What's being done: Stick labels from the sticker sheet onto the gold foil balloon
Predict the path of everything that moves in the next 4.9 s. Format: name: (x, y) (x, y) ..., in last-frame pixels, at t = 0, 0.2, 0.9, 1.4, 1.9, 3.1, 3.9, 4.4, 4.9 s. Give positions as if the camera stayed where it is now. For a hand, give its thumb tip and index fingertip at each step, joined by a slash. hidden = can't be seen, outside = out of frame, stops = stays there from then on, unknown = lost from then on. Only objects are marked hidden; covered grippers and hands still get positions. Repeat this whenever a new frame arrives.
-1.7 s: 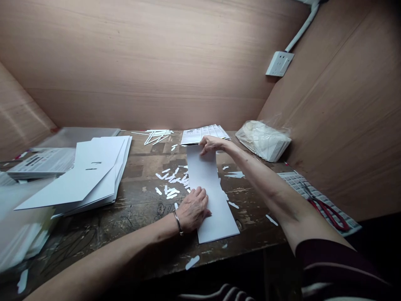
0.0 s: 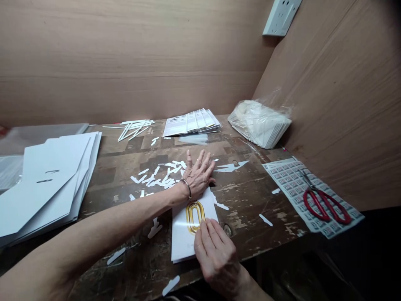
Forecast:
white card bundle with gold zero print: (193, 217) (194, 217) (194, 219) (199, 202) (189, 194) (182, 187) (177, 190) (188, 207) (178, 192)
red-handled scissors: (320, 198) (320, 198) (320, 198) (320, 198) (320, 198) (332, 196) (198, 213) (196, 210) (201, 225)
left hand: (215, 181)/(216, 164) (215, 176)/(214, 161) (214, 172)/(212, 157) (167, 166)/(193, 169) (182, 182)/(184, 174) (175, 177)/(176, 172) (171, 180)/(173, 175) (180, 189)/(185, 191) (169, 183)/(174, 180)
right hand: (205, 244)/(197, 231) (204, 244)/(197, 232) (202, 241)/(197, 231) (229, 168)/(228, 170) (272, 160)/(274, 144) (329, 194)/(321, 189) (199, 223)/(196, 199) (193, 214)/(197, 205) (198, 233)/(198, 210)

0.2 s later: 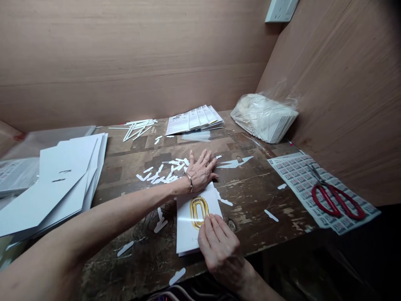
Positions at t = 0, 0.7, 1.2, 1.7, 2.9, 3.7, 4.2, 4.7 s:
white card bundle with gold zero print: (197, 213) (197, 215) (201, 198) (192, 190) (185, 184) (181, 187) (191, 203) (181, 189)
red-handled scissors: (329, 194) (329, 194) (329, 194) (329, 194) (343, 193) (201, 209) (199, 206) (204, 221)
left hand: (219, 173)/(217, 158) (217, 169)/(215, 154) (169, 162)/(195, 165) (185, 178)/(187, 171) (178, 174)/(178, 169) (174, 177)/(176, 172) (183, 186)/(187, 187) (172, 179)/(177, 177)
right hand: (207, 239)/(200, 227) (205, 236)/(200, 227) (231, 164)/(230, 166) (277, 156)/(279, 139) (340, 191)/(332, 186) (202, 219)/(199, 196) (196, 210)/(200, 201) (201, 229)/(201, 207)

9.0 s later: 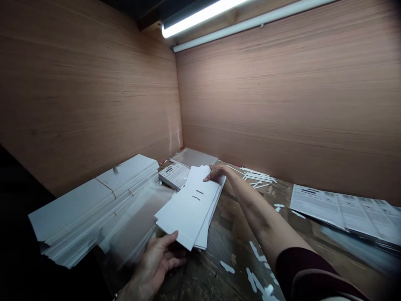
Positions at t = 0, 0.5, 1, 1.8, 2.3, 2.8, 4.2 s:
white card bundle with gold zero print: (194, 201) (199, 199) (206, 202) (304, 273) (284, 235) (204, 211) (192, 210)
thick stack of white slotted cards: (204, 214) (202, 212) (206, 210) (293, 245) (278, 219) (204, 216) (194, 216)
left hand: (180, 228)/(180, 232) (184, 232)/(183, 228) (188, 234)/(178, 225) (251, 276)/(237, 234) (247, 245)/(238, 235) (186, 234)/(182, 229) (172, 238)/(171, 232)
right hand: (205, 178)/(210, 172) (211, 177)/(214, 174) (232, 177)/(232, 169) outside (354, 237)/(349, 218) (218, 182)/(218, 178) (201, 186)/(201, 172)

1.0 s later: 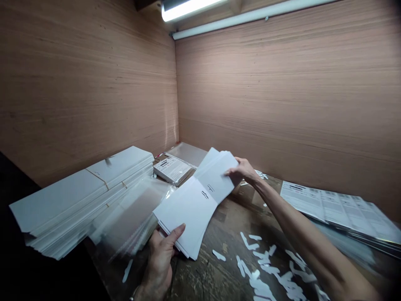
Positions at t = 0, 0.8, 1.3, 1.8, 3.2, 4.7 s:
white card bundle with gold zero print: (202, 196) (288, 259) (273, 226) (199, 205) (187, 203) (181, 182)
thick stack of white slotted cards: (200, 204) (281, 236) (269, 213) (199, 209) (189, 209) (182, 188)
left hand: (183, 226)/(173, 218) (242, 264)/(231, 226) (240, 236)/(232, 227) (181, 227)/(178, 222) (168, 230)/(166, 225) (156, 209)/(153, 200)
right hand: (228, 173)/(228, 165) outside/(372, 283) (337, 228)/(333, 212) (214, 177)/(214, 173) (197, 181)/(197, 167) (201, 170)/(205, 165)

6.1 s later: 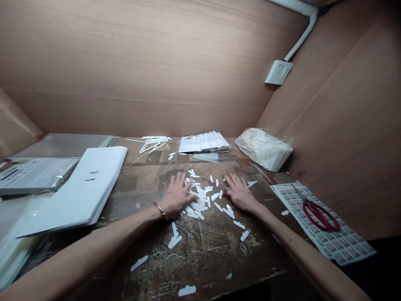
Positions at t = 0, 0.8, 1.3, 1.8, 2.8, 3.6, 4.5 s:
pile of white paper scraps: (202, 201) (199, 214) (202, 206) (202, 206) (195, 271) hidden hidden
flat packet with printed white card: hidden (196, 160) (202, 144) (202, 142) (190, 146) stops
left hand: (197, 198)/(192, 181) (192, 194)/(194, 177) (199, 142)/(199, 144) (200, 143)/(195, 140) outside/(208, 257) (124, 275)/(128, 235) (229, 255)/(225, 218)
right hand: (227, 191)/(226, 179) (202, 193)/(193, 180) (189, 165)/(188, 158) (248, 167)/(250, 161) outside/(202, 259) (276, 283)/(277, 245) (250, 256)/(247, 229)

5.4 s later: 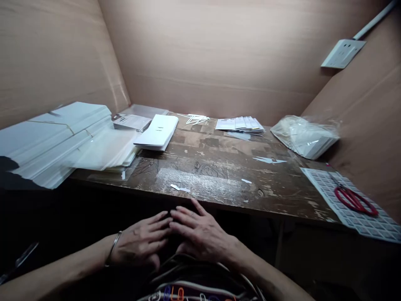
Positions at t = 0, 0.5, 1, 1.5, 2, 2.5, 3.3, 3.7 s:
left hand: (159, 257)/(180, 231) (188, 211)/(183, 204) (332, 222)/(337, 226) (299, 120)/(307, 115) (288, 125)/(290, 127) (285, 129)/(287, 128) (288, 131)/(285, 122) (290, 134)/(290, 132)
right hand: (184, 241)/(175, 213) (221, 186)/(216, 172) (299, 250)/(302, 230) (324, 113)/(318, 114) (299, 127)/(296, 126) (287, 128)/(287, 130) (302, 129)/(305, 126) (297, 133)/(297, 129)

